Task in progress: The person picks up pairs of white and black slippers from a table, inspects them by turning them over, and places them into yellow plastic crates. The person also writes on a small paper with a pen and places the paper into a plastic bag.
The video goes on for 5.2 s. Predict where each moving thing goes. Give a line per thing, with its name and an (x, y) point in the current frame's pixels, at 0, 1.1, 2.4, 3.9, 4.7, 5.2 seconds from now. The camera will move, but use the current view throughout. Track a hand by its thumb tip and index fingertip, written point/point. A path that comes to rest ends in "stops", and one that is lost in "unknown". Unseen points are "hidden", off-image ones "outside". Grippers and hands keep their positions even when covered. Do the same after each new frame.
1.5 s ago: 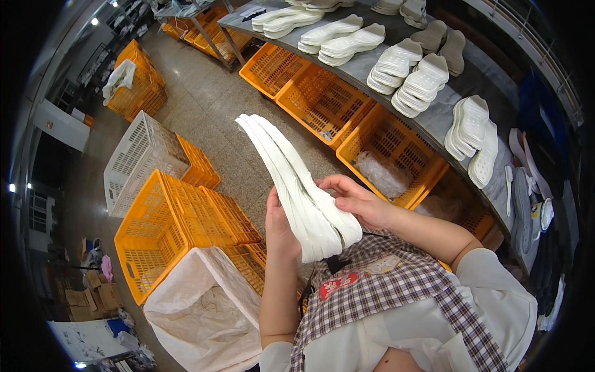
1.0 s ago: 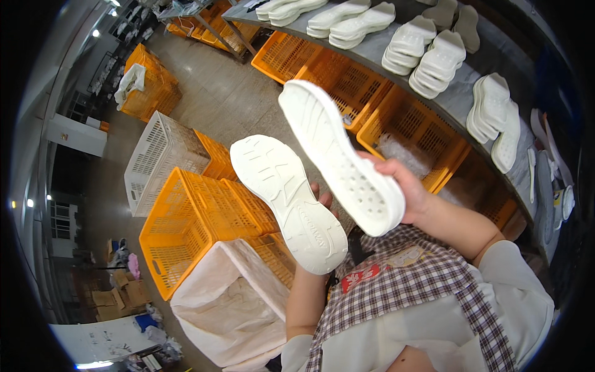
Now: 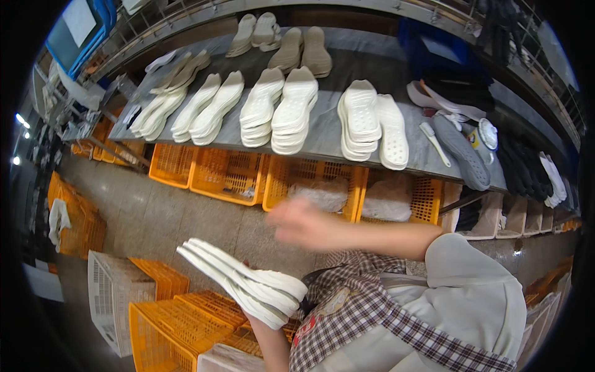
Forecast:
left hand: (229, 276)/(241, 256) (239, 292)/(244, 275) outside (150, 250)/(155, 249) (103, 245)/(106, 247) (104, 291)/(106, 295)
right hand: (288, 233)/(278, 216) (257, 283)/(243, 268) (288, 324)/(281, 320) (125, 208)/(126, 208) (90, 218)/(91, 218) (93, 240)/(95, 240)

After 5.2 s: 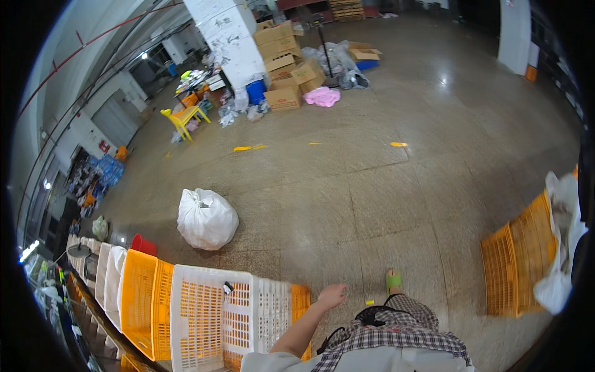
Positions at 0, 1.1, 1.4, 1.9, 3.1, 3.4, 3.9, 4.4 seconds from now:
left hand: (344, 298)/(346, 287) (244, 165)/(243, 169) (233, 170)/(232, 176) (189, 131)/(189, 134) (178, 109)/(178, 110) (183, 109)/(184, 110) (188, 89)/(189, 87) (189, 89)/(190, 88)
right hand: (443, 344)/(443, 342) (338, 138)/(340, 139) (263, 105)/(264, 106) (246, 114)/(249, 115) (211, 97)/(212, 98) (207, 88)/(208, 89) (200, 82)/(201, 82) (193, 85)/(194, 84)

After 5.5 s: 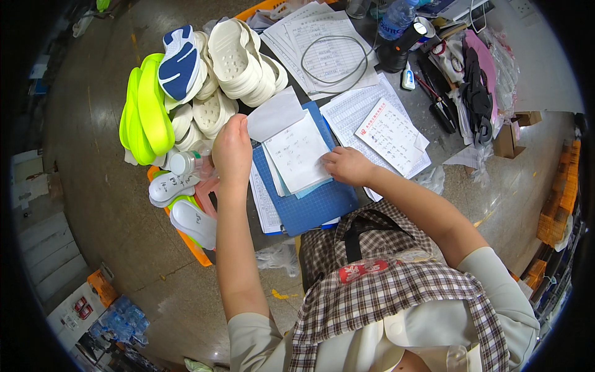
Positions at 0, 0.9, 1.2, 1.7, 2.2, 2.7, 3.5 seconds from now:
left hand: (244, 121)/(242, 118) (241, 106)/(242, 101) stops
right hand: (337, 174)/(331, 169) (338, 176)/(333, 173) (337, 178)/(330, 173) (514, 364)/(504, 357) outside outside unknown

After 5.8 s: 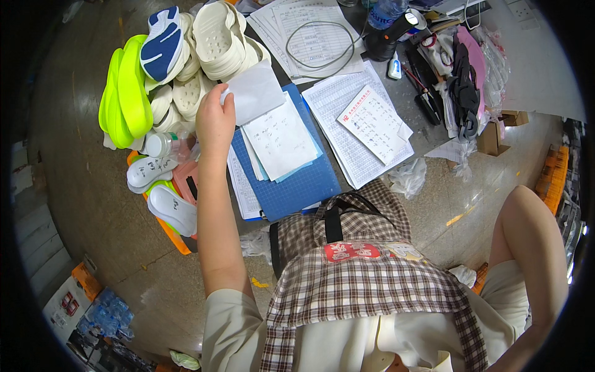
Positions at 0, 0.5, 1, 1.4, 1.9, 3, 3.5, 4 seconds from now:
left hand: (230, 94)/(224, 85) (230, 99)/(224, 91) (230, 103)/(224, 94) (224, 112)/(222, 102) (227, 124)/(223, 110) (483, 200)/(481, 194) (489, 240)/(488, 239) (512, 241)/(510, 239)

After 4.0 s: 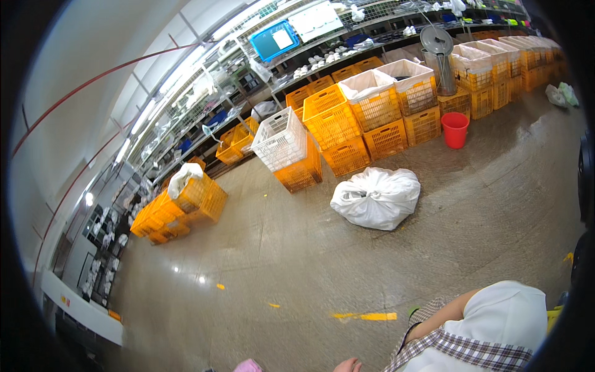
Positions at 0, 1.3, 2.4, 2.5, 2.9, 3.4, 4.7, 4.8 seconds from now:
red pen: hidden (233, 153) (239, 140) (238, 139) (245, 142) (250, 160) (249, 169) (249, 168)
left hand: (358, 364)/(354, 359) (222, 221)/(222, 222) (223, 164)/(223, 166) (222, 166)/(223, 168) (223, 157)/(224, 158) (239, 144)/(241, 144) stops
right hand: (397, 353)/(402, 352) (234, 155)/(232, 156) (237, 141)/(238, 142) (237, 139)/(239, 140) (244, 142)/(245, 142) (248, 160)/(248, 161) (247, 169)/(246, 170) (248, 169)/(247, 169)

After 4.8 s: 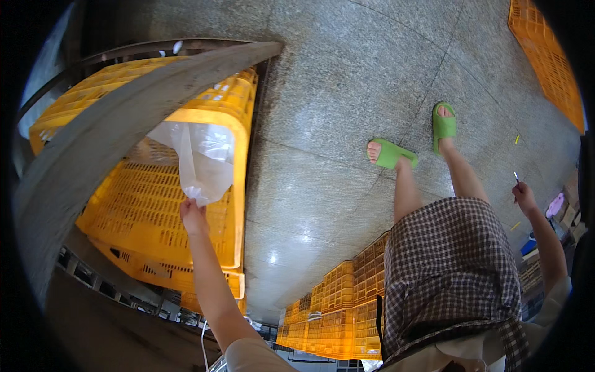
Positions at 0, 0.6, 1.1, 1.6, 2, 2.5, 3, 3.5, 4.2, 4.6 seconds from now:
red pen: (518, 181) (448, 191) (295, 243) (363, 312) hidden hidden hidden hidden hidden hidden
translucent plastic bag: (203, 163) (177, 218) (220, 298) (268, 369) hidden hidden hidden hidden hidden hidden
translucent plastic bag: hidden hidden hidden (253, 309) (245, 327) hidden hidden hidden hidden hidden
left hand: (194, 198)/(194, 194) (207, 236)/(209, 230) (309, 287)/(307, 281) (259, 334)/(254, 320) (279, 325)/(282, 312) unknown
right hand: (514, 188)/(515, 192) (448, 199)/(447, 193) (286, 272)/(296, 265) (325, 343)/(326, 311) unknown

